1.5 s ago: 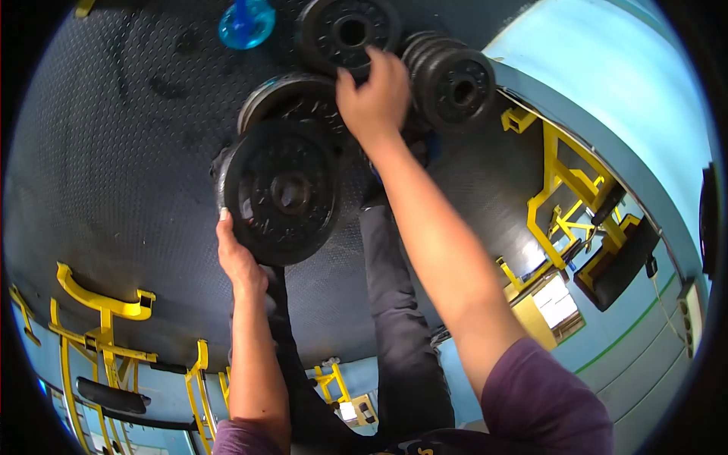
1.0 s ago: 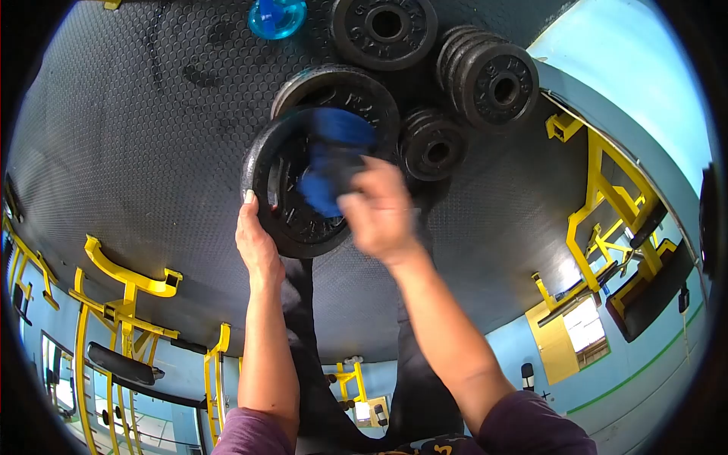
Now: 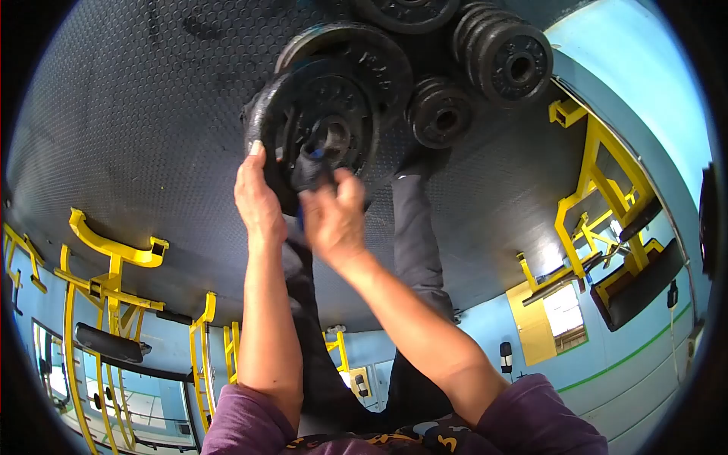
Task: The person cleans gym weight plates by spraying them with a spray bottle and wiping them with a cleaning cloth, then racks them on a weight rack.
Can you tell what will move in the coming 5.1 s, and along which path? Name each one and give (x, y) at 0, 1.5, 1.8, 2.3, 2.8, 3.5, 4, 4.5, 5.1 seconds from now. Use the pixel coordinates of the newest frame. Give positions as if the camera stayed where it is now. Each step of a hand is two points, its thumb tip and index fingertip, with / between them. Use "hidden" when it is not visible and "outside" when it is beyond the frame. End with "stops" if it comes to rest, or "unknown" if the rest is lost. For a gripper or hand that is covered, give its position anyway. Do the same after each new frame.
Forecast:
black weight plate with grip slots: (321, 136) (320, 138) (333, 180) outside outside hidden hidden hidden hidden
blue and gray cleaning cloth: (313, 171) (422, 103) stops
left hand: (251, 152)/(268, 150) (288, 156)/(273, 153) (294, 207)/(280, 193) outside outside unknown
right hand: (312, 196)/(323, 183) (364, 128)/(362, 134) (379, 181)/(378, 178) outside outside unknown

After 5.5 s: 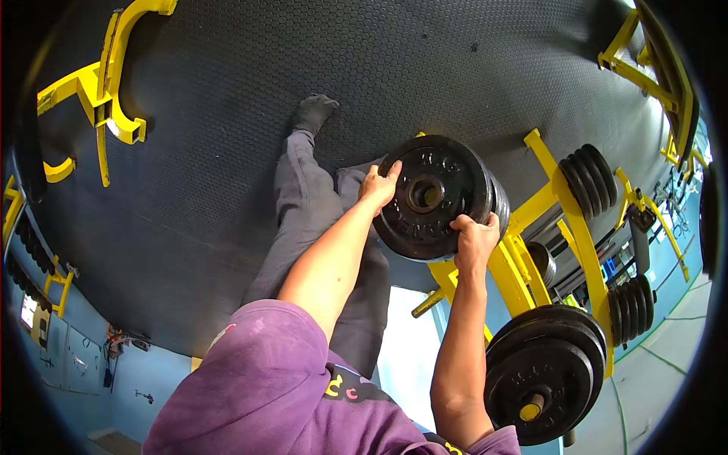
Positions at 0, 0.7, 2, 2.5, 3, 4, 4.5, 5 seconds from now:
black weight plate with grip slots: (429, 196) (436, 196) (445, 201) (445, 201) (445, 201) (445, 201) (445, 201) hidden
left hand: (399, 162)/(380, 168) (403, 178)/(383, 188) (407, 310)/(392, 274) (337, 394)/(343, 371) (278, 415)/(285, 403) (298, 420)/(299, 409) (330, 385)/(328, 371) (345, 257)/(361, 252)
right hand: (458, 219)/(473, 208) (467, 201)/(488, 182) (406, 355)/(422, 330) (282, 413)/(291, 405) (238, 416)/(244, 412) (298, 415)/(305, 410) (315, 402)/(324, 394) (318, 283)/(332, 276)

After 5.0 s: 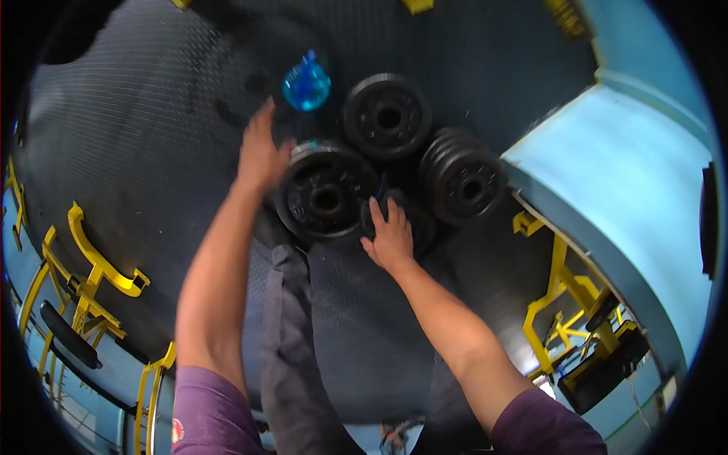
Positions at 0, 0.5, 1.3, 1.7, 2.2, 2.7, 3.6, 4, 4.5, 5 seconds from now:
blue and gray cleaning cloth: (383, 210) (399, 210) (414, 242) (345, 147) (357, 201) (338, 187) (381, 266) (394, 299) (414, 298) (376, 273)
blue spray bottle: (306, 84) (311, 105) (346, 278) (326, 322) (309, 292) (267, 260) (227, 170) stops
left hand: (287, 142)/(270, 100) (326, 101)/(304, 62) (344, 253)/(339, 244) (324, 303)/(309, 281) (303, 278)/(283, 257) (262, 252)/(230, 238) (280, 247)/(264, 224) (360, 245)/(353, 223) (357, 243)/(356, 230) (354, 234)/(330, 223)
right hand: (370, 239)/(375, 201) (407, 205)/(407, 193) (420, 245)/(422, 227) (319, 183)/(327, 159) (352, 223)/(351, 204) (341, 187)/(345, 175) (382, 251)/(379, 239) (404, 294)/(401, 284) (427, 295)/(422, 285) (392, 274)/(390, 262)

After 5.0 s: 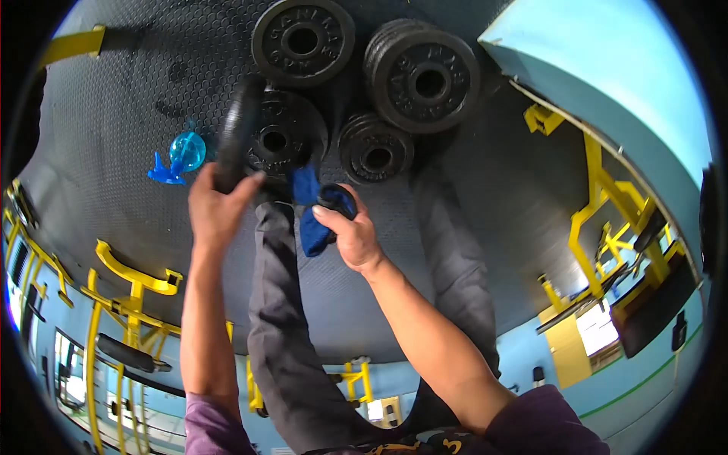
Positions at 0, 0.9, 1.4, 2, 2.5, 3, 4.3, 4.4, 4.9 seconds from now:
black weight plate with grip slots: (239, 134) (254, 166) (259, 168) (229, 181) (232, 169) (260, 172) hidden hidden hidden
blue and gray cleaning cloth: (318, 212) (224, 102) (273, 188) (210, 123) (215, 202) (336, 211) hidden hidden hidden
left hand: (259, 177)/(239, 174) (187, 170)/(214, 161) (207, 178)/(235, 169) (163, 195)/(233, 171) (165, 206)/(228, 176) (238, 201)/(236, 198) unknown
right hand: (319, 210)/(319, 197) (213, 170)/(216, 126) (260, 178)/(277, 211) (215, 146)/(221, 130) (251, 248)/(228, 222) (331, 220)/(341, 196) unknown

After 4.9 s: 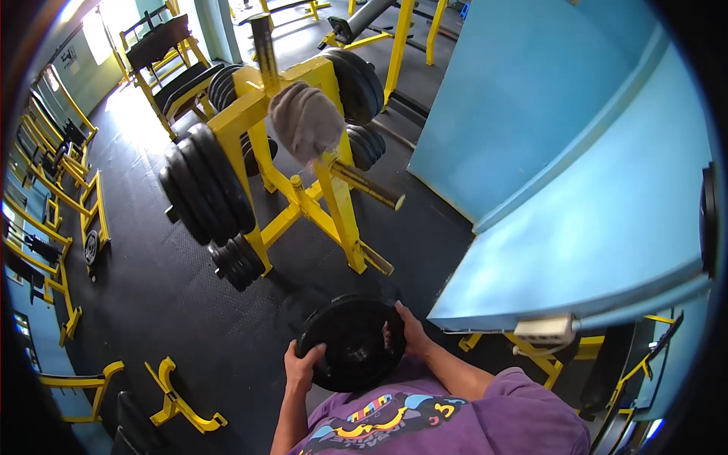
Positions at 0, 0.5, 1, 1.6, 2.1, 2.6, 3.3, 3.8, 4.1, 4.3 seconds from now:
black weight plate with grip slots: (353, 345) (396, 285) (390, 278) (387, 274) (375, 266) (359, 250) stops
left hand: (321, 345)/(315, 343) (396, 269)/(385, 265) (405, 262)/(399, 255) (405, 259)/(397, 251) (393, 256)/(387, 244) (369, 245)/(365, 229) (369, 239)/(365, 228) (350, 300)/(334, 304) (281, 362)/(272, 375) (264, 388)/(258, 398)
right hand: (400, 303)/(389, 326) (433, 270)/(420, 279) (414, 279)/(400, 282) (411, 275)/(396, 278) (397, 268)/(383, 268) (380, 256)/(371, 254) (374, 252)/(367, 252) (354, 288)/(347, 298) (412, 293)/(407, 295) (413, 307)/(410, 305)

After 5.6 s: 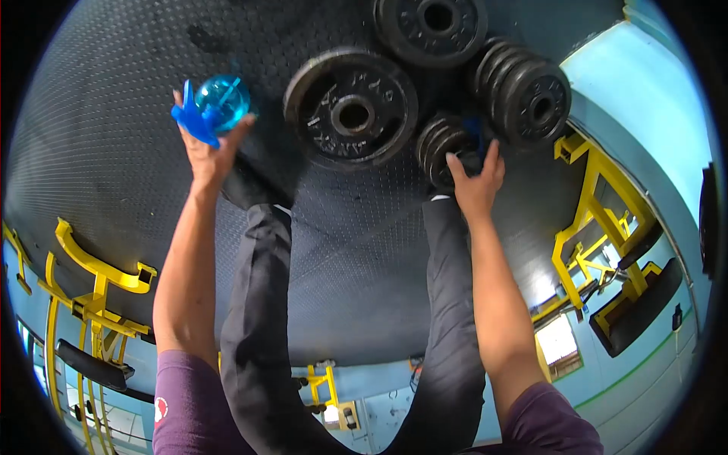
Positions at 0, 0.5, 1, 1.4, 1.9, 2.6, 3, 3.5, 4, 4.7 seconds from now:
blue and gray cleaning cloth: (472, 146) (454, 262) (474, 249) (495, 174) (474, 145) (396, 101) (324, 142) (390, 101) (387, 228) (458, 236)
blue spray bottle: (215, 107) (322, 238) (377, 241) (367, 250) (355, 202) (346, 207) hidden hidden hidden (264, 190)
left hand: (247, 119)/(195, 91) (320, 216)/(298, 163) (388, 219)/(378, 183) (381, 218)/(371, 190) (373, 180)/(361, 162) (359, 191)/(346, 161) (256, 170)/(217, 165) (277, 193)/(220, 193) (382, 209)/(382, 197) (384, 169)/(382, 162)
right hand: (457, 161)/(496, 145) (476, 281)/(458, 245) (494, 259)/(476, 228) (485, 190)/(493, 162) (449, 162)/(475, 144) (382, 119)/(407, 88) (311, 170)/(292, 155) (378, 137)/(401, 98) (402, 230)/(389, 219) (476, 235)/(463, 225)

